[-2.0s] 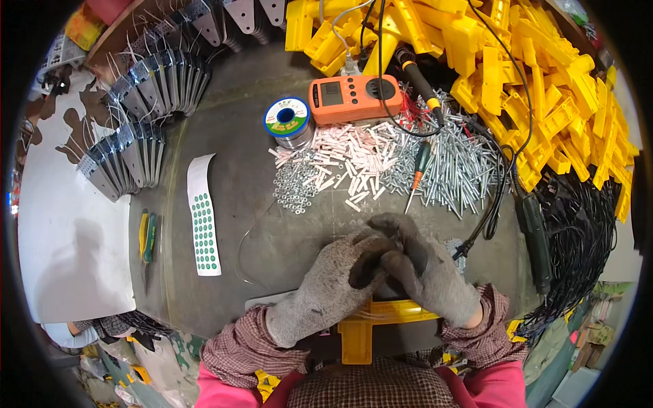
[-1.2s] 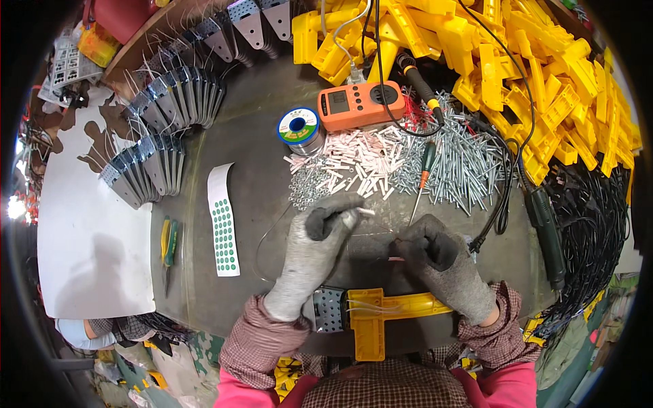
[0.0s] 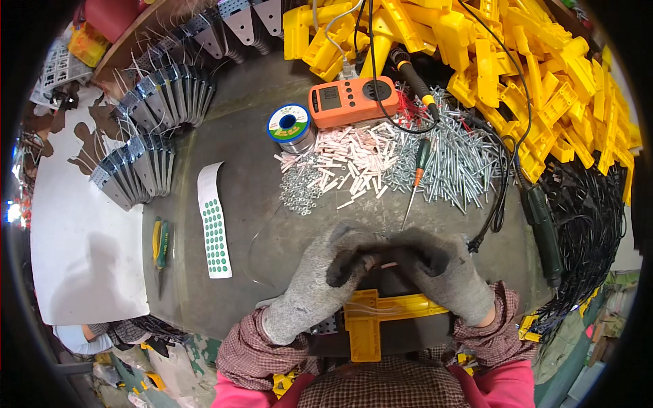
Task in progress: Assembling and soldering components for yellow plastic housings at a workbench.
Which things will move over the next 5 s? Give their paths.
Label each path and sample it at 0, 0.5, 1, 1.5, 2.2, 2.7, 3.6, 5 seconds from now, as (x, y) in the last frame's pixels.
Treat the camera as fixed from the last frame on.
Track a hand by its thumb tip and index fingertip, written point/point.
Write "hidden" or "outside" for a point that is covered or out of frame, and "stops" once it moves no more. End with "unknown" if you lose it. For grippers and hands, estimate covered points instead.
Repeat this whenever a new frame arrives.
black power cord: (476, 242) (467, 241) (470, 248) (497, 242) (499, 244) (492, 243) (495, 239) (469, 261)
small red indicator light with leads: hidden hidden hidden hidden (418, 227) (405, 258) (410, 255) hidden
left hand: (369, 259)/(378, 243) (383, 265)/(393, 246) (371, 255)/(368, 240) (333, 310)/(325, 282) (409, 218)/(404, 208) (387, 249)/(389, 239) (397, 259)/(397, 246) (379, 302)/(380, 280)
right hand: (400, 258)/(390, 247) (406, 263)/(394, 209) (398, 265)/(383, 244) (433, 266)/(421, 256) (427, 222)/(419, 202) (402, 259)/(407, 228) (418, 252)/(417, 248) (400, 280)/(400, 275)

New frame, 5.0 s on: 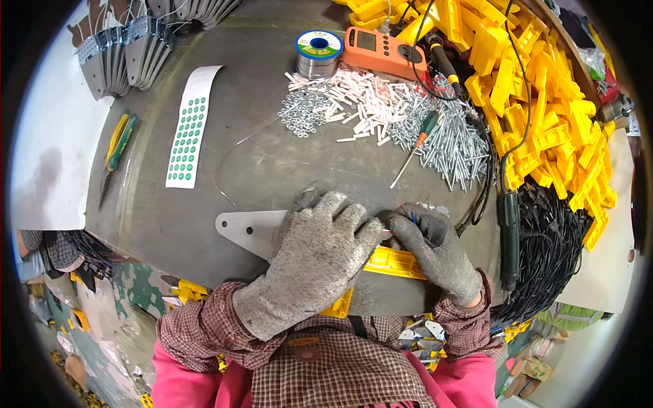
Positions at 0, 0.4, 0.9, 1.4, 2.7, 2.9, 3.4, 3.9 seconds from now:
black power cord: (461, 227) (463, 220) (456, 211) (460, 221) (460, 216) (460, 221) (461, 225) (465, 217)
left hand: (362, 249)/(370, 225) (366, 233)/(366, 210) (366, 230)/(364, 213) (362, 230)/(367, 216) (368, 239)/(388, 202) (365, 245)/(401, 224) (367, 240)/(376, 218) (329, 220)/(337, 177)
right hand: (390, 230)/(386, 228) (400, 207)/(387, 203) (380, 222)/(377, 214) (381, 226)/(379, 217) (387, 243)/(394, 219) (379, 243)/(380, 228) (381, 250)/(383, 228) (379, 210)/(381, 213)

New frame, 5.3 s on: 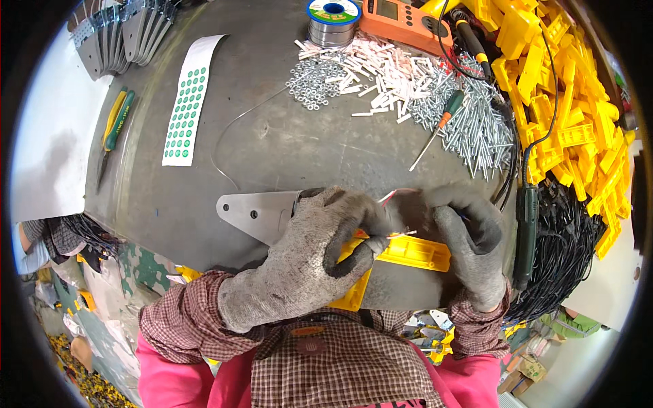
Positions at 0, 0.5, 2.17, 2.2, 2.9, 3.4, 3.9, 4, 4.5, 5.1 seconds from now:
black and yellow soldering iron: (471, 41) (471, 41) (471, 41) (471, 41) (471, 41) (477, 39) (510, 146) (488, 141) (469, 135) (474, 135)
black power cord: (500, 202) (483, 206) (474, 213) (475, 216) (477, 208) (462, 230) stops
strand of solder wire: (225, 128) (225, 128) (225, 128) (225, 128) (231, 120) (237, 114) (333, 126) (334, 119) (334, 128) (336, 126)
left hand: (371, 252)/(379, 234) (381, 249)/(377, 198) (380, 240)/(397, 219) (379, 239)/(395, 214) (361, 227)/(377, 194) (206, 179)/(218, 155) (346, 193)/(376, 179) (351, 195)/(383, 178) (359, 203)/(390, 168) (366, 204)/(387, 182)
right hand: (434, 216)/(426, 204) (406, 227)/(402, 219) (392, 236)/(405, 225) (395, 237)/(408, 225) (395, 232)/(392, 215) (485, 87)/(488, 65) (543, 107)/(523, 111) (511, 101)/(496, 103) (488, 105)/(473, 100) (497, 104)/(480, 103)

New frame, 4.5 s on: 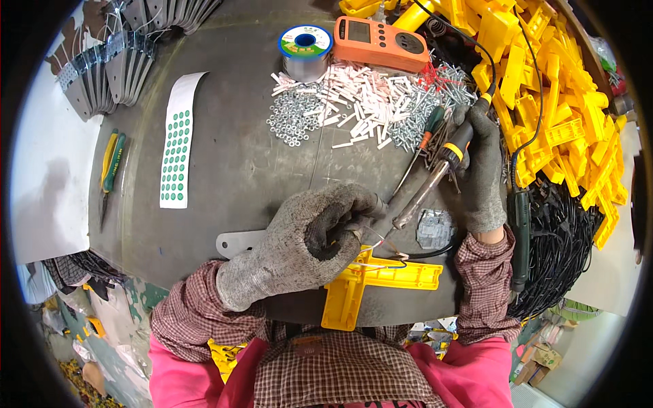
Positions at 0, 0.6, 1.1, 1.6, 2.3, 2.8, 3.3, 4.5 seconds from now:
black and yellow soldering iron: (452, 153) (457, 153) (458, 168) (447, 163) (514, 121) (446, 47) stops
black power cord: (447, 248) (447, 248) (447, 248) (447, 248) (447, 248) (447, 248) (451, 237) (494, 225)
strand of solder wire: (314, 168) (315, 167) (306, 187) (305, 189) (212, 170) stops
left hand: (346, 235)/(373, 199) (351, 237)/(370, 214) (358, 293)/(408, 244) (357, 288)/(399, 245) (359, 269)/(380, 255) (394, 268)/(409, 224) (404, 263)/(414, 234) (349, 285)/(366, 260)
right hand: (470, 119)/(456, 113) (480, 117)/(463, 117) (481, 118)/(462, 130) (438, 150)/(454, 115) (532, 126)/(525, 110) (457, 61)/(456, 23) (451, 222)/(451, 201) (406, 231)/(405, 239)

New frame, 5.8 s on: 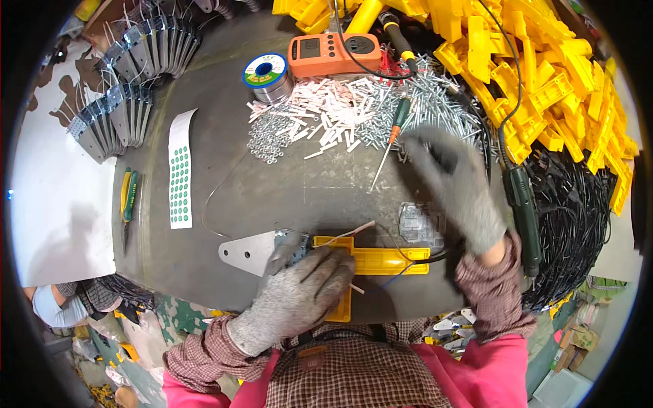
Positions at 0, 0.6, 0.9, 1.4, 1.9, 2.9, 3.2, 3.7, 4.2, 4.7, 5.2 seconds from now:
green and orange screwdriver: (394, 135) (417, 245) (375, 275) (369, 235) (384, 128) stops
yellow housing with metal heating plate: (342, 253) (327, 238) (324, 238) (223, 251) (313, 271) (347, 240) (319, 240) (321, 236) (319, 233) (318, 232) (313, 236)
black power cord: (439, 257) (439, 257) (439, 257) (439, 257) (439, 257) (417, 254) (416, 229) (412, 221) (439, 217) (441, 210) (415, 226)
left hand: (333, 292)/(347, 264) (331, 282)/(333, 257) (333, 289)/(339, 265) (322, 280)/(328, 252) (338, 285)/(330, 226) (336, 289)/(360, 260) (323, 276)/(331, 255) (324, 280)/(343, 255) (327, 280)/(341, 254) (345, 307)/(337, 265) (334, 305)/(327, 265)
right hand: (410, 163)/(403, 149) (425, 249)/(414, 231) (351, 282)/(356, 263) (340, 239)/(340, 226) (410, 180)/(420, 141) (428, 257)/(413, 238) (427, 241)/(417, 218) (425, 233)/(415, 213) (356, 247)/(336, 225) (359, 248)/(335, 234) (402, 160)/(402, 137)

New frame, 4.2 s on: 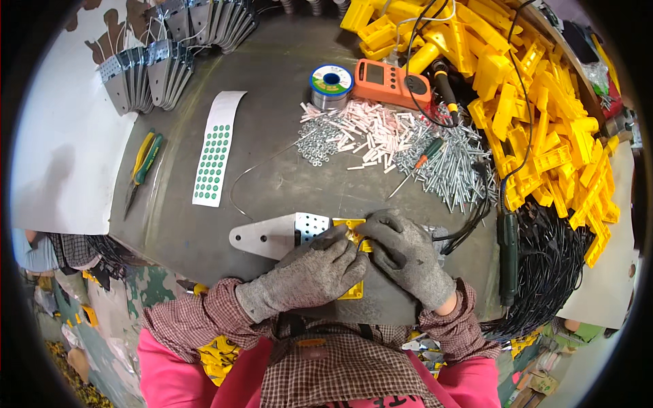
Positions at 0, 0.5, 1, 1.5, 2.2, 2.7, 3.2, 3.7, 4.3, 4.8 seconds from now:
yellow plastic housing cover: hidden hidden (506, 108) (488, 124) (496, 245) (361, 250) (376, 232) (348, 236) (351, 235) (353, 238)
yellow housing with metal heating plate: (350, 235) (347, 234) (336, 237) (344, 235) (347, 235) (324, 238) (307, 242) stops
black power cord: (454, 237) (459, 231) (458, 259) stops
left hand: (342, 278)/(360, 256) (350, 306)/(351, 266) (339, 302)/(341, 266) (346, 304)/(347, 268) (351, 300)/(351, 269) (333, 307)/(344, 287) (391, 309)/(412, 241) (404, 157)/(405, 148) (323, 285)/(337, 273) (318, 305)/(338, 292)
right hand: (375, 252)/(365, 230) (377, 254)/(362, 238) (428, 187)/(431, 168) (499, 133)/(507, 113) (466, 225)/(466, 208) (376, 255)/(377, 221) (389, 213)/(394, 207) (427, 167)/(427, 157) (423, 208)/(422, 188) (364, 309)/(354, 297)

